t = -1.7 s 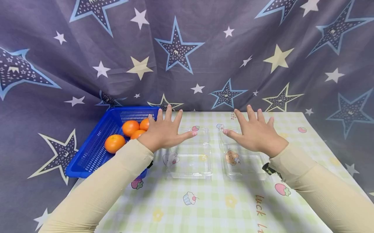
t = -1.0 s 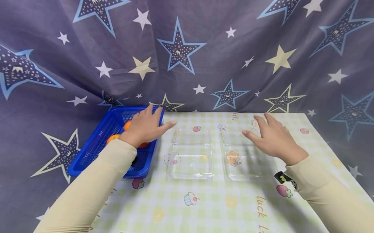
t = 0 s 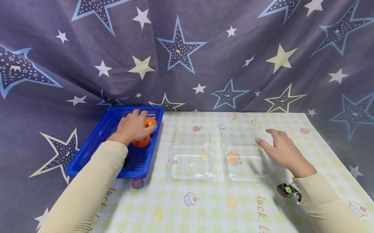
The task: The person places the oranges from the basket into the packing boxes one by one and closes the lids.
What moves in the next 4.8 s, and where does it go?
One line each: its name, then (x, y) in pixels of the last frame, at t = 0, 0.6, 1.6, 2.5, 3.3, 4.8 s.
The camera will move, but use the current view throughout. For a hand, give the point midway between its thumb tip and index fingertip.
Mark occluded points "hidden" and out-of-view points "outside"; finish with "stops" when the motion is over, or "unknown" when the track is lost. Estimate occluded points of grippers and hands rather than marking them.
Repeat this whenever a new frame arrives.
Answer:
orange: (141, 140) (141, 140) (143, 138) (143, 138) (143, 133) (138, 123)
left hand: (147, 118) (142, 127) (141, 135) (141, 138) (141, 132) (135, 122)
right hand: (256, 134) (261, 141) (263, 147) (263, 149) stops

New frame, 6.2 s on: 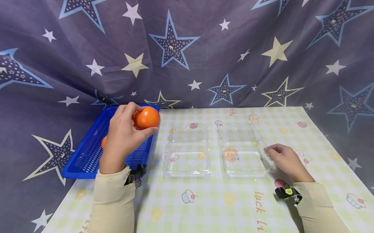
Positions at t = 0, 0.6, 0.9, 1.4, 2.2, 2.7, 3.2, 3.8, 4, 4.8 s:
orange: (148, 118) (167, 117) (176, 118) (198, 152) (185, 168) (186, 161) (188, 153) (185, 145) (187, 142) (194, 136)
clear plastic clamshell box: (188, 152) (188, 152) (188, 152) (188, 152) (193, 158) (194, 157) (195, 153) (193, 151) (192, 151) (190, 149)
left hand: (146, 121) (165, 119) (175, 120) (176, 116) (188, 162) (183, 162) (186, 152) (183, 146) (184, 142) (192, 136)

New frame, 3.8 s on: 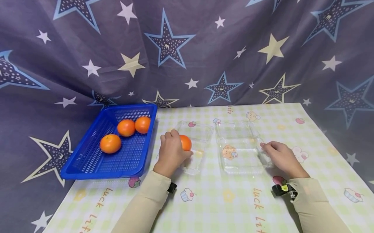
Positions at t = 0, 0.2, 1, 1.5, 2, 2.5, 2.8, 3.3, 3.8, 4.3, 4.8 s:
orange: (183, 144) (184, 141) (191, 134) (202, 130) (216, 127) (232, 138) (235, 143) (240, 152) (243, 156) (244, 155) (249, 155)
left hand: (181, 144) (182, 141) (190, 135) (201, 128) (214, 127) (228, 138) (231, 143) (236, 152) (238, 154) stops

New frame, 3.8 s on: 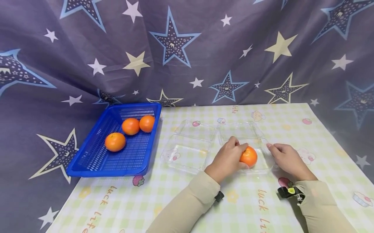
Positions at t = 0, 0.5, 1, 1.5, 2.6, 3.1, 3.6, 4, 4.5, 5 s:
orange: (248, 157) (249, 156) (254, 156) (256, 157) stops
left hand: (243, 155) (242, 156) (242, 156) (244, 157) (244, 158) (240, 152) (229, 147) (214, 140) (197, 130) (174, 119)

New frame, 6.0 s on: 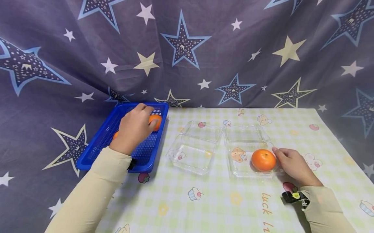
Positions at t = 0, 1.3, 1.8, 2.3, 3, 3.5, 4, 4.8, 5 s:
left hand: (151, 115) (131, 116) (129, 118) (125, 123) (126, 127) (125, 129) (125, 131) (124, 136) (124, 137)

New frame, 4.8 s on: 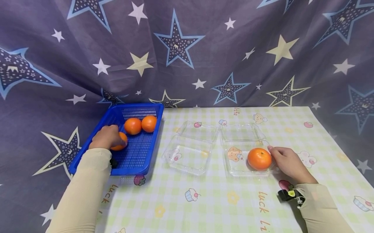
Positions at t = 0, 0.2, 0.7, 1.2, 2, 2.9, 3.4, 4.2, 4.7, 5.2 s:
orange: (118, 141) (118, 141) (118, 142) (119, 143) (122, 134) (126, 123) (135, 118) (158, 118) (173, 116) (186, 117)
left hand: (118, 138) (118, 139) (118, 140) (120, 140) (121, 132) (126, 121) (134, 117) (155, 117) (170, 116) (185, 115)

